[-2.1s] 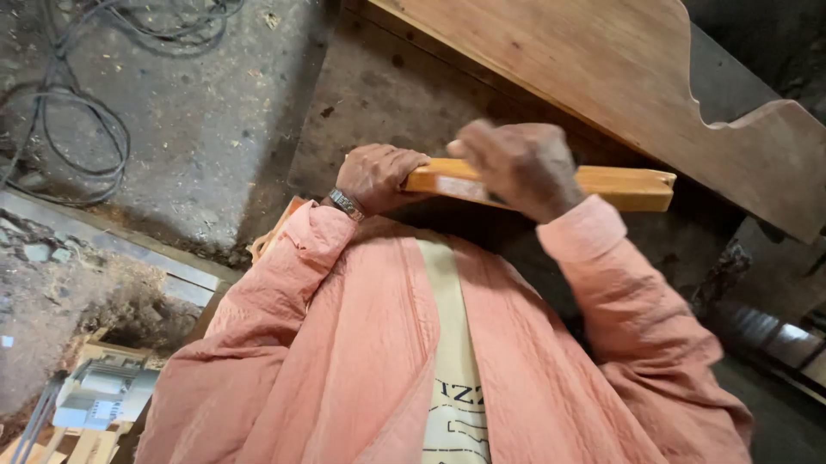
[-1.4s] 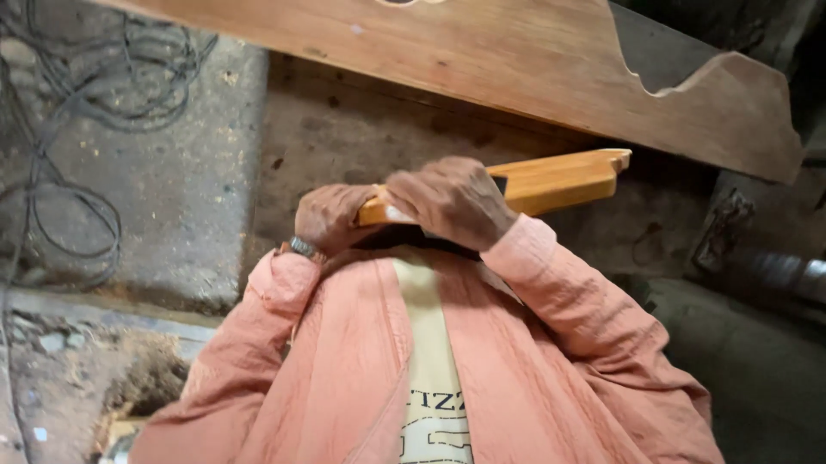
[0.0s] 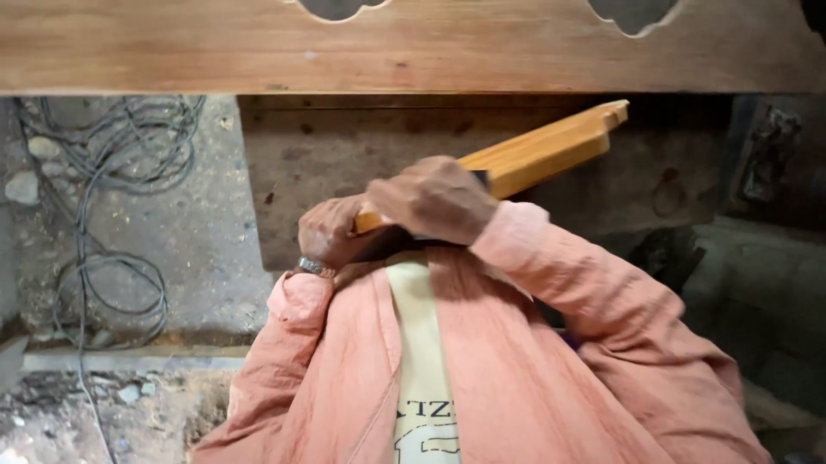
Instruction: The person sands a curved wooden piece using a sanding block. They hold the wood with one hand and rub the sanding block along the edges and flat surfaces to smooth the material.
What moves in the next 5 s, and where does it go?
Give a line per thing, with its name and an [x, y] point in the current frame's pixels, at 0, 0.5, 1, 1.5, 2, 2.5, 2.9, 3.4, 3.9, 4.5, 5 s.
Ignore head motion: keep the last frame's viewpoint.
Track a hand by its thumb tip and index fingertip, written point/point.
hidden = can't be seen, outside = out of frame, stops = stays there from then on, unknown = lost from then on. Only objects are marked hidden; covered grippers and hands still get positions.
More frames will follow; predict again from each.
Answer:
black and yellow sanding block: [471, 183] [469, 185] [462, 193] [433, 206] [387, 214] [343, 226] [347, 234] [350, 241] [358, 245] [361, 240] [365, 251]
left hand: [392, 226]/[363, 208] [392, 221]/[364, 211] [389, 227]/[375, 198] [363, 233]/[358, 205] [361, 230]/[355, 208] [374, 228]/[357, 202] [373, 232]/[361, 212] [372, 225]/[358, 215] [381, 234]/[366, 209] stops
right hand: [374, 204]/[390, 205] [372, 198]/[386, 203] [392, 175]/[401, 179] [340, 193]/[353, 201] [332, 187]/[335, 189] [314, 156]/[306, 160] [316, 170]/[309, 174] [321, 185]/[318, 180] [322, 193]/[318, 196] [328, 179]/[322, 181] [321, 200]/[316, 193]

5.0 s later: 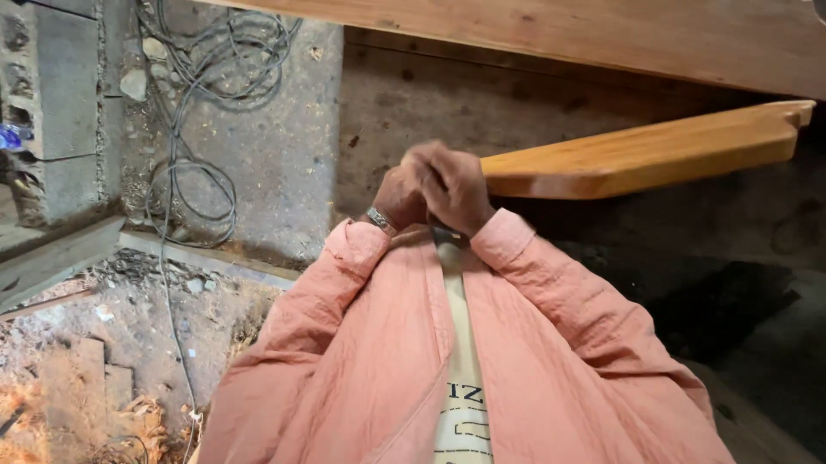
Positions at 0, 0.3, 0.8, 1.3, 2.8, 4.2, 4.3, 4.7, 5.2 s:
curved varnished wooden piece: [619, 160] [622, 157] [620, 159] [617, 162] [629, 159] [652, 178] [670, 174] [698, 173] [679, 172]
black and yellow sanding block: [443, 226] [498, 178] [497, 203] [498, 201] [455, 236] [787, 211] [792, 216] [767, 234] [767, 221]
left hand: [450, 203]/[437, 177] [443, 194]/[452, 165] [456, 197]/[458, 168] [456, 200]/[458, 171] [441, 190]/[432, 179] [475, 208]/[468, 176] [501, 213]/[492, 177] [615, 208]/[619, 174] [689, 184]/[720, 160]
right hand: [411, 165]/[407, 156] [443, 113]/[461, 130] [457, 147]/[460, 148] [472, 129]/[473, 131] [413, 176]/[416, 181] outside outside [803, 163]/[801, 150] [798, 141]/[785, 129]

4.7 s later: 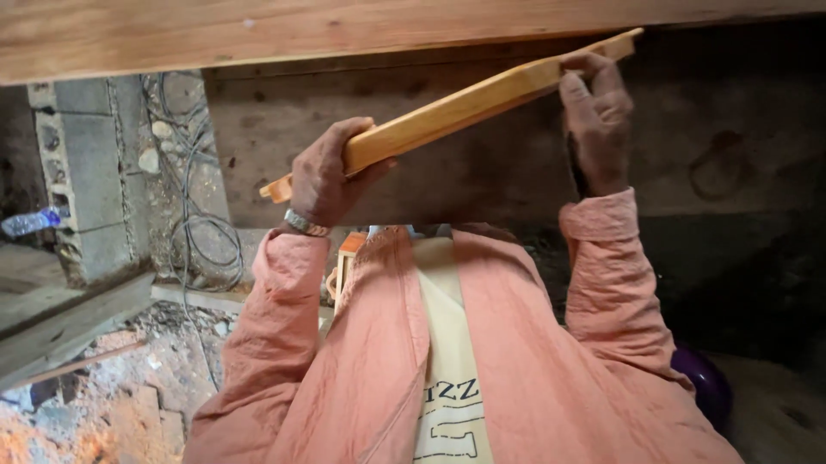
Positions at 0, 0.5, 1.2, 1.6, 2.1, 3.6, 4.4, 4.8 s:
curved varnished wooden piece: [458, 111] [454, 116] [393, 133] [417, 121] [398, 131] [406, 127] [429, 126] [428, 122]
black and yellow sanding block: [572, 161] [585, 149] [465, 98] [345, 104] [241, 210] [272, 187] [291, 170] [291, 170]
left hand: [392, 163]/[367, 127] [438, 122]/[448, 90] [465, 128]/[468, 77] [329, 122]/[319, 97] [218, 209]/[230, 200] [225, 146]/[255, 173] [248, 141]/[264, 144] [244, 133]/[260, 142]
right hand: [569, 76]/[566, 63] [572, 57]/[561, 49] [475, 3]/[466, 12] [436, 70]/[455, 73] [394, 84]/[412, 91] [391, 79]/[401, 87] [400, 82]/[411, 92] [396, 80]/[408, 90]

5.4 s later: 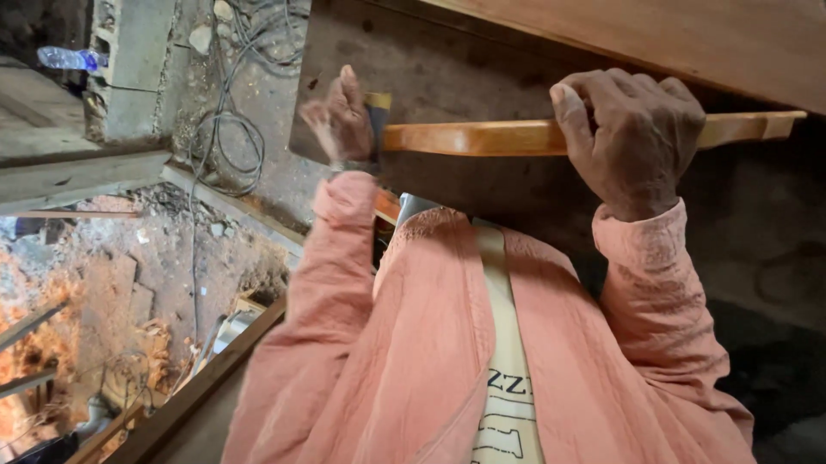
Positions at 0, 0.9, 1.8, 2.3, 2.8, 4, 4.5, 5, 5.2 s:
curved varnished wooden piece: [568, 137] [573, 135] [581, 135] [584, 136] [583, 136] [604, 134] stops
black and yellow sanding block: [376, 125] [380, 115] [382, 123] [382, 122] [354, 126] [366, 115] [375, 128] [373, 120] [369, 124]
left hand: [350, 75]/[357, 91] [356, 63]/[365, 75] [356, 66]/[365, 98] [353, 67]/[367, 89] [325, 72]/[329, 69] [340, 65]/[346, 85] [350, 76]/[358, 99] [352, 63]/[355, 91] [345, 69]/[352, 93]
right hand: [558, 80]/[564, 93] [570, 76]/[576, 94] [573, 73]/[579, 93] [574, 73]/[580, 94] [572, 78]/[579, 100] [578, 72]/[584, 98] [584, 80]/[584, 101] [576, 79]/[587, 108] [585, 77]/[586, 101]

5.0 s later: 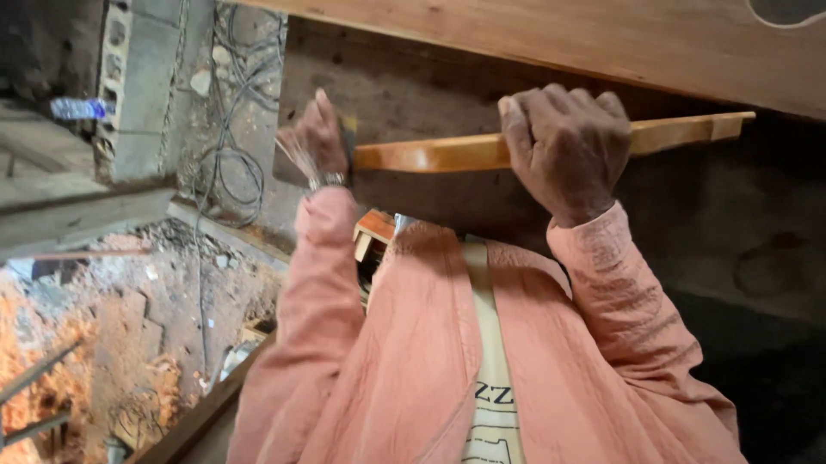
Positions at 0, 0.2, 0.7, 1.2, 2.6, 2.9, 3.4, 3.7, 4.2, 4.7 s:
black and yellow sanding block: [346, 146] [344, 149] [346, 152] [355, 152] [444, 144] [406, 150] [420, 156] [463, 146] [495, 158] [445, 157]
left hand: [321, 95]/[328, 121] [315, 101]/[326, 122] [319, 116]/[331, 121] [323, 106]/[335, 135] [437, 75]/[426, 110] [403, 90]/[398, 118] [420, 93]/[412, 120] [477, 69]/[452, 104] [539, 89]/[494, 114] [446, 83]/[427, 124]
right hand: [506, 94]/[522, 120] [513, 92]/[520, 113] [521, 92]/[526, 116] [516, 82]/[530, 111] [525, 81]/[539, 107] [623, 72]/[604, 101] [617, 72]/[595, 114] [616, 69]/[599, 107] [619, 70]/[601, 111] [635, 72]/[608, 103]

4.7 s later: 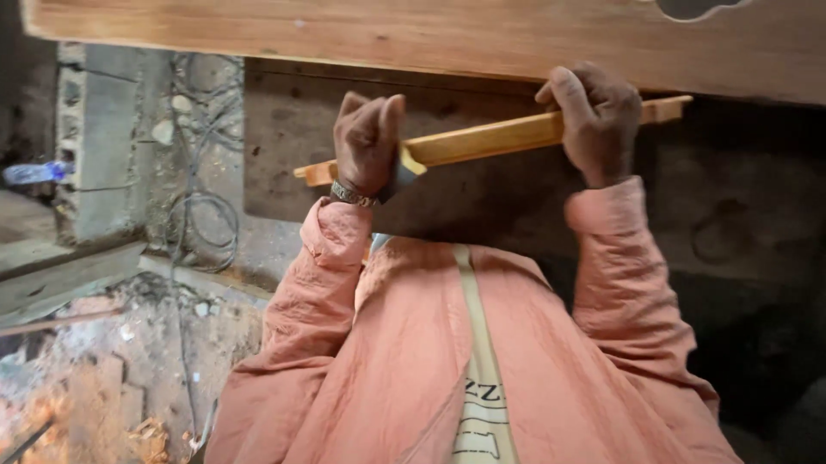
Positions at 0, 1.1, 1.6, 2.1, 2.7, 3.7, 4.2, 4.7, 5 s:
curved varnished wooden piece: [496, 138] [498, 137] [495, 140] [499, 138] [495, 141] [485, 152] [494, 152] [488, 138] [497, 138]
black and yellow sanding block: [405, 168] [430, 163] [395, 156] [408, 173] [472, 151] [355, 153] [404, 133] [398, 137] [359, 161]
left hand: [395, 100]/[384, 139] [426, 90]/[440, 107] [373, 94]/[372, 129] [395, 105]/[408, 120] [475, 90]/[454, 118] [330, 99]/[330, 130] [367, 72]/[366, 40] [358, 85]/[372, 100] [341, 108]/[338, 134]
right hand: [560, 70]/[543, 101] [565, 80]/[544, 104] [570, 81]/[546, 105] [568, 81]/[545, 104] [572, 84]/[545, 108] [573, 97]/[547, 115] [576, 98]/[551, 119] [572, 81]/[549, 99] [578, 85]/[553, 104]

